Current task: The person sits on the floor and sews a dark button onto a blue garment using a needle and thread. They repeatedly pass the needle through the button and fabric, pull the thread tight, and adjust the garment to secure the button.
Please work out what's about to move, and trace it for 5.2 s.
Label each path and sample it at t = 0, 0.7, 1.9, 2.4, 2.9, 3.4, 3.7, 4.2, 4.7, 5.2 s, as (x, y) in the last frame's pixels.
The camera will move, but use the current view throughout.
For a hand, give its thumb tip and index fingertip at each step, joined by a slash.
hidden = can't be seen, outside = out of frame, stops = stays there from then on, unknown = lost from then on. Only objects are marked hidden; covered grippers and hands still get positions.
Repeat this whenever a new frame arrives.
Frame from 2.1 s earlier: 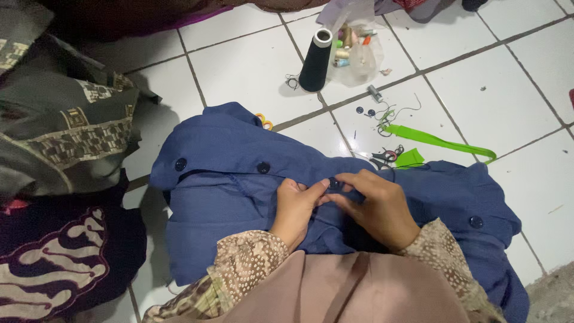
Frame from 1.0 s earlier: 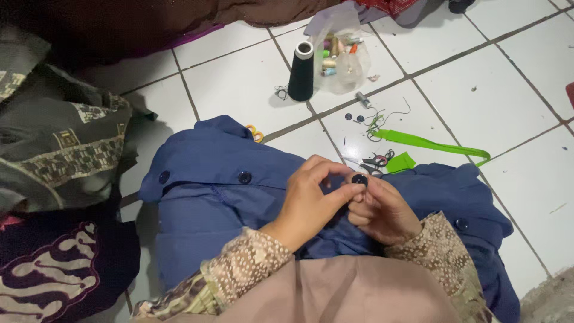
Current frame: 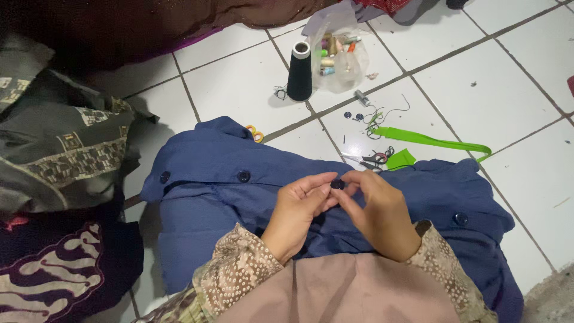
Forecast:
dark round button: (337, 185) (337, 186) (338, 186) (321, 213) (324, 215) (340, 228) (331, 231) (329, 228) (338, 220) (341, 209)
blue buttoned garment: (323, 205) (323, 205) (323, 205) (323, 205) (323, 205) (323, 205) (320, 202) (321, 201) (332, 198) (338, 200)
left hand: (326, 186)/(335, 177) (333, 192)/(331, 182) (257, 140)/(228, 104) (316, 215)/(320, 220) (318, 218)/(320, 224) (292, 193)/(292, 190) (300, 181)/(299, 188) (308, 183)/(303, 197) (301, 185)/(297, 192) (295, 178)/(295, 187)
right hand: (338, 193)/(346, 179) (349, 186)/(341, 204) (349, 187)/(342, 195) (332, 211)/(327, 218) (325, 229)/(324, 206) (342, 239)/(344, 221) (333, 242)/(335, 224) (331, 237)/(334, 220) (340, 229)/(342, 217) (343, 220)/(345, 202)

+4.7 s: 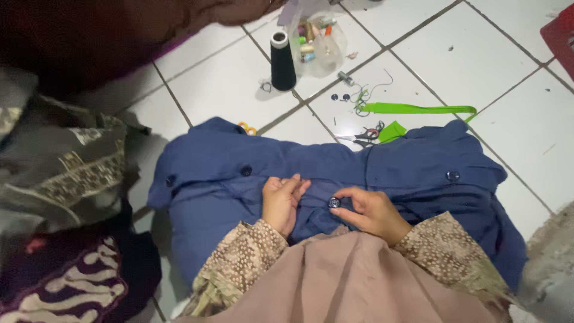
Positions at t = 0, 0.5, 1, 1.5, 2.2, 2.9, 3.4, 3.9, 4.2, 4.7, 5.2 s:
dark round button: (335, 203) (335, 192) (311, 165) (331, 165) (329, 167) (329, 169) (328, 171) (327, 171) (327, 172) (329, 162) (304, 166)
left hand: (295, 175)/(292, 183) (288, 169)/(289, 178) (285, 167)/(287, 176) (279, 167)/(285, 175) (318, 176)/(318, 179) (318, 174)/(319, 180) (293, 166)/(293, 180) (254, 163)/(256, 177) (250, 163)/(253, 175) (297, 169)/(295, 181) (297, 171)/(301, 178)
right hand: (337, 212)/(338, 199) (338, 202)/(338, 185) (313, 173)/(314, 158) (332, 173)/(335, 161) (331, 177)/(334, 164) (329, 178)/(331, 166) (328, 180)/(330, 167) (328, 181)/(330, 169) (329, 182)/(331, 170) (328, 171)/(331, 158) (307, 175)/(306, 160)

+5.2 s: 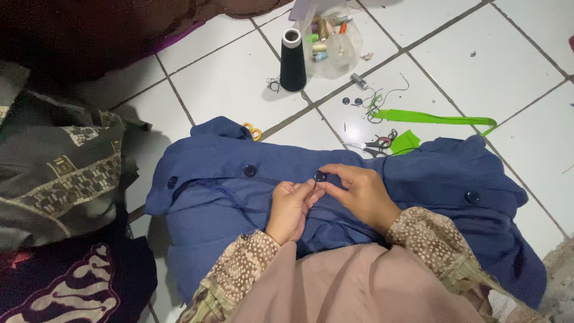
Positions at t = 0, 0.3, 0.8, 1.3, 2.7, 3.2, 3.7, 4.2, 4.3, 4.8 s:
left hand: (312, 180)/(315, 188) (311, 180)/(312, 188) (314, 179)/(306, 198) (314, 179)/(300, 194) (309, 178)/(311, 188) (311, 178)/(310, 191) (314, 179)/(299, 193) (315, 178)/(304, 197) (316, 179)/(306, 197) (315, 182)/(313, 196)
right hand: (323, 187)/(323, 170) (323, 187)/(323, 169) (357, 177)/(359, 164) (507, 164)/(520, 156) (319, 187)/(318, 168) (319, 187)/(319, 169) (320, 189)/(320, 171) (335, 190)/(337, 171) (328, 193)/(331, 171) (324, 190)/(322, 172)

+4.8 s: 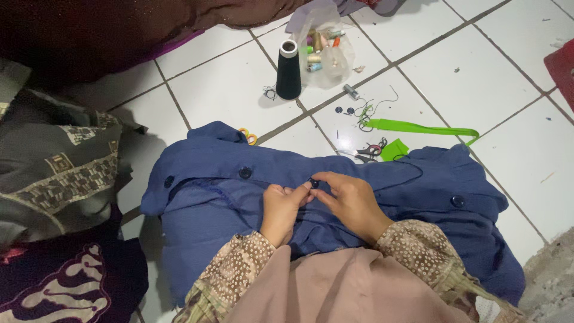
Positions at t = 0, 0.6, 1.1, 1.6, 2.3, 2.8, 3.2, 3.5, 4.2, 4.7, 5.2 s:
sewing needle with dark thread: hidden hidden hidden hidden (325, 194) (325, 204) (319, 209) (316, 199) stops
right hand: (317, 192)/(315, 175) (316, 193)/(315, 176) (315, 193)/(314, 176) (348, 198)/(335, 177) (331, 203)/(335, 196) (330, 209)/(334, 209) (322, 215)/(318, 208) (320, 205)/(317, 202) (322, 199)/(319, 198) (330, 199)/(328, 195) (323, 199)/(323, 199)

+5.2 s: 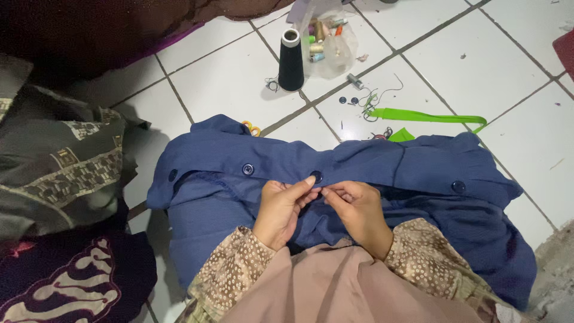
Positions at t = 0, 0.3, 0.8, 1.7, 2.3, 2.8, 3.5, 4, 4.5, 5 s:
dark round button: (316, 177) (316, 177) (313, 181) (321, 183) (318, 153) (319, 125) (315, 117) (314, 122) (318, 115) (318, 113)
blue buttoned garment: (328, 193) (328, 193) (329, 193) (329, 194) (321, 194) (308, 183) (296, 167) (300, 167) (306, 165) (309, 167)
sewing needle with dark thread: (321, 188) (323, 189) (322, 191) (328, 192) hidden hidden hidden (311, 114) (328, 60) (460, 17)
left hand: (309, 180)/(313, 187) (310, 181)/(314, 186) (307, 183)/(314, 186) (313, 185)/(317, 183) (311, 154)/(311, 160) (311, 122)/(312, 124) (309, 115)/(302, 117) (310, 119)/(299, 122) (311, 115)/(310, 119) (312, 112)/(311, 115)
right hand: (326, 192)/(325, 192) (330, 194)/(330, 188) (328, 194)/(326, 193) (334, 196)/(336, 192) (365, 186)/(356, 174) (342, 123)/(338, 110) (333, 97)/(324, 95) (312, 113)/(316, 114) (337, 56)/(338, 59) outside/(481, 1)

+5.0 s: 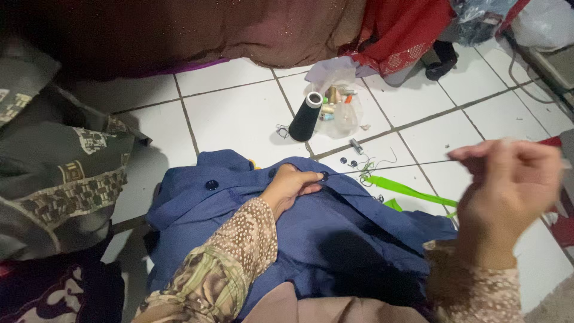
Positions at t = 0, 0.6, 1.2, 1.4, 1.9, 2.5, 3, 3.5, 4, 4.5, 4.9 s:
sewing needle with dark thread: (484, 154) (527, 185) (329, 180) (336, 173) (357, 163) (363, 160) (369, 168) (333, 193) (328, 190) stops
left hand: (319, 174)/(315, 175) (316, 177)/(313, 179) (317, 176)/(313, 178) (318, 176)/(314, 179) (317, 177)/(313, 179) (316, 177)/(315, 181) (318, 182)/(315, 188) (319, 183)/(315, 189) (320, 184)/(316, 191) stops
right hand: (505, 142)/(503, 149) (559, 157)/(555, 159) (333, 182)/(335, 183) (338, 175)/(337, 176) (360, 165)/(360, 168) (365, 164)/(364, 168) (372, 171)/(372, 172) (336, 194)/(340, 195) stops

